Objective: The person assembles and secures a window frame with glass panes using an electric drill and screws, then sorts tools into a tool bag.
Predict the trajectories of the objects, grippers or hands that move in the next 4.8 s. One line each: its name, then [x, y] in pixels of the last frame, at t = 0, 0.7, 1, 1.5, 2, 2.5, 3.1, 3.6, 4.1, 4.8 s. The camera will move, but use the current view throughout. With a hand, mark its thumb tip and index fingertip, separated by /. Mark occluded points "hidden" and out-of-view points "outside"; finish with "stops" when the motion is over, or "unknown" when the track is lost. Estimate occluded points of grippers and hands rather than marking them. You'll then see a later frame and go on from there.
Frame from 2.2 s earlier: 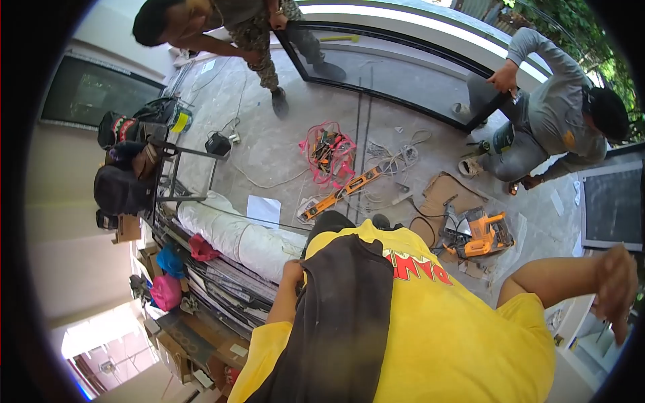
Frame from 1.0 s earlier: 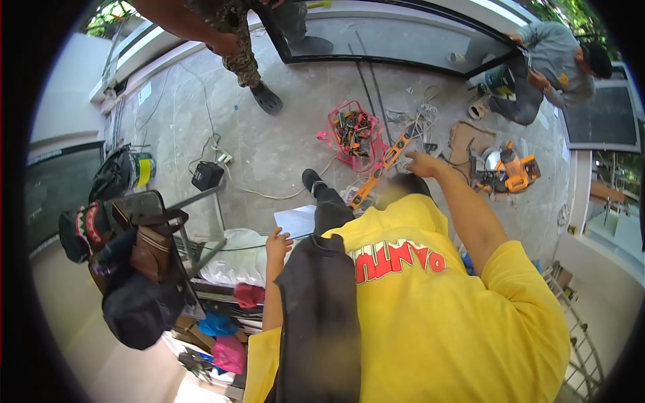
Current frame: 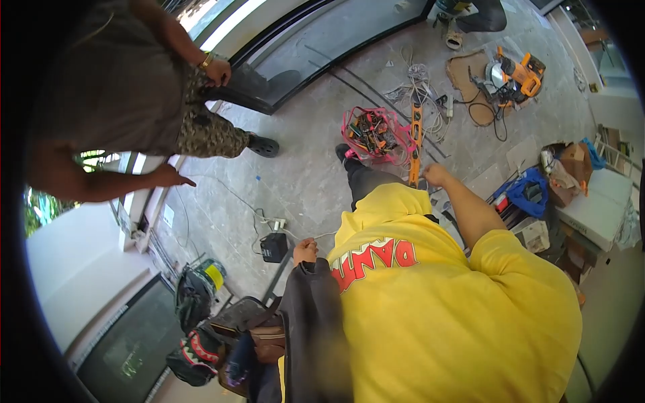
yellow blade case: hidden hidden hidden [355, 140] [363, 122] [330, 109] [317, 112] [305, 114] [298, 120] [287, 127]
left hand: [313, 242]/[314, 239] [318, 171]/[318, 171] [340, 142]/[339, 141] [346, 130]/[345, 114] [352, 116]/[354, 112] [325, 105]/[325, 102] [309, 107]/[310, 107] [290, 111]/[300, 106] [286, 115]/[296, 117] [278, 118]/[288, 123]
right hand: [421, 174]/[425, 178] [377, 149]/[378, 150] [360, 144]/[362, 147] [359, 144]/[361, 142] [366, 124]/[365, 122] [333, 112]/[338, 111] [322, 115]/[324, 112] [305, 119]/[310, 113] [298, 125]/[298, 125] [292, 130]/[293, 132]

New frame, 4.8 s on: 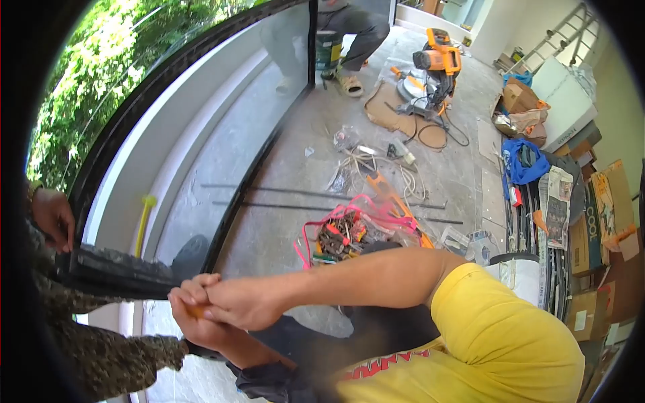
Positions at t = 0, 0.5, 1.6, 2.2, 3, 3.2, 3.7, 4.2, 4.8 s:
yellow blade case: [195, 310] hidden [227, 284] [211, 268] [224, 266] [224, 268] [229, 270] [233, 269] [231, 290]
yellow blade case cap: hidden hidden [188, 318] [210, 292] [215, 291] [214, 291] [217, 291] [219, 286] [213, 295]
utility knife blades: hidden hidden hidden [199, 262] [209, 241] [208, 240] [211, 242] [213, 243] [224, 260]
left hand: [169, 298]/[193, 302] [176, 301]/[203, 303] [167, 304]/[176, 301] [222, 271]/[214, 267] [230, 275]/[223, 269] [229, 275]/[222, 268] [233, 275]/[227, 269] [237, 273]/[230, 265] [223, 285]/[221, 266]
right hand: [207, 315]/[216, 315] [212, 311]/[210, 309] [205, 277]/[213, 289] [206, 261]/[198, 252] [203, 227]/[203, 224] [206, 235]/[203, 225] [208, 239]/[210, 231] [215, 238]/[211, 228] [220, 254]/[219, 255]

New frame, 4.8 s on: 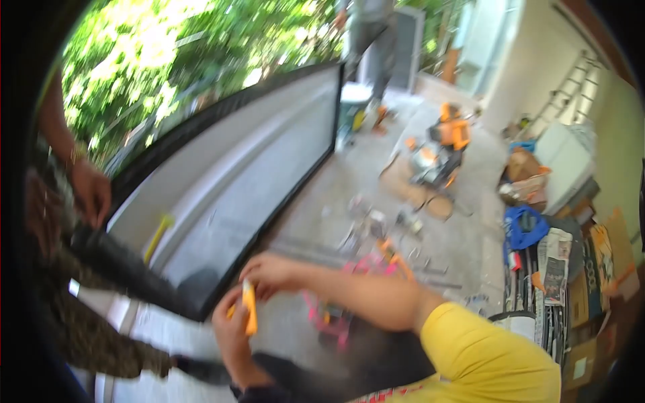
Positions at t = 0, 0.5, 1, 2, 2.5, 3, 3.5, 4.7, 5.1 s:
yellow blade case: [249, 310] [266, 323] [262, 316] [272, 311] [277, 297] [302, 263] [359, 293] [341, 285] [344, 276]
yellow blade case cap: [231, 311] [242, 304] [242, 301] [235, 299] [237, 296] [257, 297] [329, 312] [316, 304] [312, 305]
utility knife blades: [246, 285] hidden hidden hidden hidden [282, 239] hidden hidden hidden
left hand: [244, 304]/[243, 289] [259, 296]/[252, 288] [253, 288]/[251, 291] [248, 286]/[239, 282] [246, 280]/[246, 282] [239, 286]/[250, 277] [318, 297]/[327, 295] [301, 296]/[314, 294] [315, 298]/[320, 303]
right hand: [244, 279]/[241, 280] [248, 280]/[250, 281] [250, 279]/[250, 276] [257, 290]/[253, 281] [262, 285]/[258, 277] [299, 265]/[293, 256] [336, 318]/[326, 318] [332, 313]/[330, 318] [334, 307]/[333, 308]

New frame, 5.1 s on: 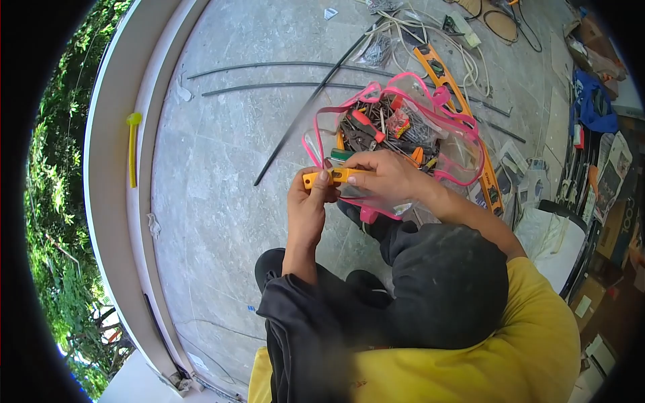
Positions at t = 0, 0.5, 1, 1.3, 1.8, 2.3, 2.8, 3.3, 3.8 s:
clear tool bag with pink trim: [398, 136] [398, 136] [398, 136] [398, 136] [394, 145] [398, 142] [399, 140] [394, 149] [393, 147]
yellow blade case: [346, 175] [335, 177] [367, 184] [416, 158] [441, 146] [441, 146] [441, 146] [428, 135] [419, 129]
red and yellow box: hidden hidden hidden hidden [412, 108] [392, 151] [376, 177] [397, 174] [397, 174]
clear packet of rivets: [421, 131] [421, 131] [421, 131] [421, 131] [422, 139] [393, 166] [386, 158] [400, 176] [400, 176]
left hand: [315, 170]/[325, 171] [318, 172]/[328, 180] [329, 178]/[336, 185] [342, 187]/[328, 170] [356, 201]/[336, 179] [359, 194]/[340, 172] [358, 192]/[342, 172] [350, 198]/[336, 174] [351, 200]/[332, 177]
right hand: [349, 181]/[350, 177] [349, 190]/[350, 188] [348, 196]/[351, 187] [415, 148]/[416, 141] [412, 132]/[413, 110] [410, 172]/[409, 140] [396, 191]/[388, 164] [422, 138]/[428, 126] [419, 147]/[419, 137]

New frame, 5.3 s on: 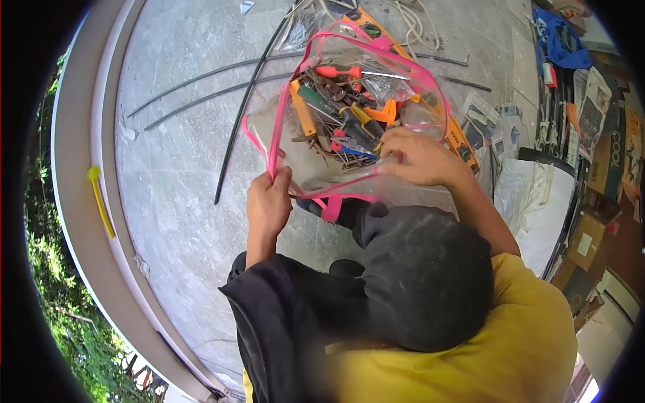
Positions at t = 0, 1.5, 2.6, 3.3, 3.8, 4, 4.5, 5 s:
clear tool bag with pink trim: [348, 116] [345, 123] [343, 121] [343, 122] [346, 123] [348, 123] [340, 122] [324, 148]
red-handled screwdriver: [348, 72] [348, 72] [348, 72] [348, 72] [341, 104] [342, 104] [306, 149] [306, 149]
black and yellow screwdriver: [359, 131] [359, 131] [359, 131] [366, 101] [352, 156] [346, 167] [345, 162] [345, 162]
left hand: [289, 163]/[290, 183] [294, 177]/[296, 191] [295, 175]/[295, 191] [289, 174]/[291, 190] [289, 175]/[289, 191] [289, 171]/[289, 189] [273, 157]/[251, 164] [319, 244]/[315, 226]
right hand: [385, 169]/[388, 156] [367, 162]/[365, 141] [352, 179]/[347, 163] [378, 118]/[384, 96] [364, 178]/[368, 160] [355, 189]/[355, 166] [423, 102]/[438, 86] [365, 76]/[360, 67]

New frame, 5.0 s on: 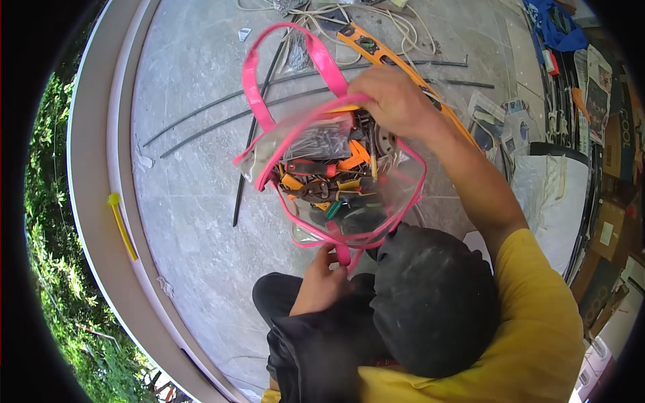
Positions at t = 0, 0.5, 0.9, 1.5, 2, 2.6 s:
clear tool bag with pink trim: [331, 166] [327, 159] [334, 155] [291, 121] [321, 142] [335, 143]
left hand: [334, 260]/[329, 243] [264, 125]/[227, 106] [280, 109]/[258, 117] [237, 159]/[245, 170] [334, 196]/[351, 218] [282, 173]/[271, 170]
right hand: [359, 93]/[353, 84] [391, 132]/[412, 107] [375, 193]/[387, 211] [344, 76]/[364, 79] [328, 74]/[325, 54] [308, 109]/[308, 103]

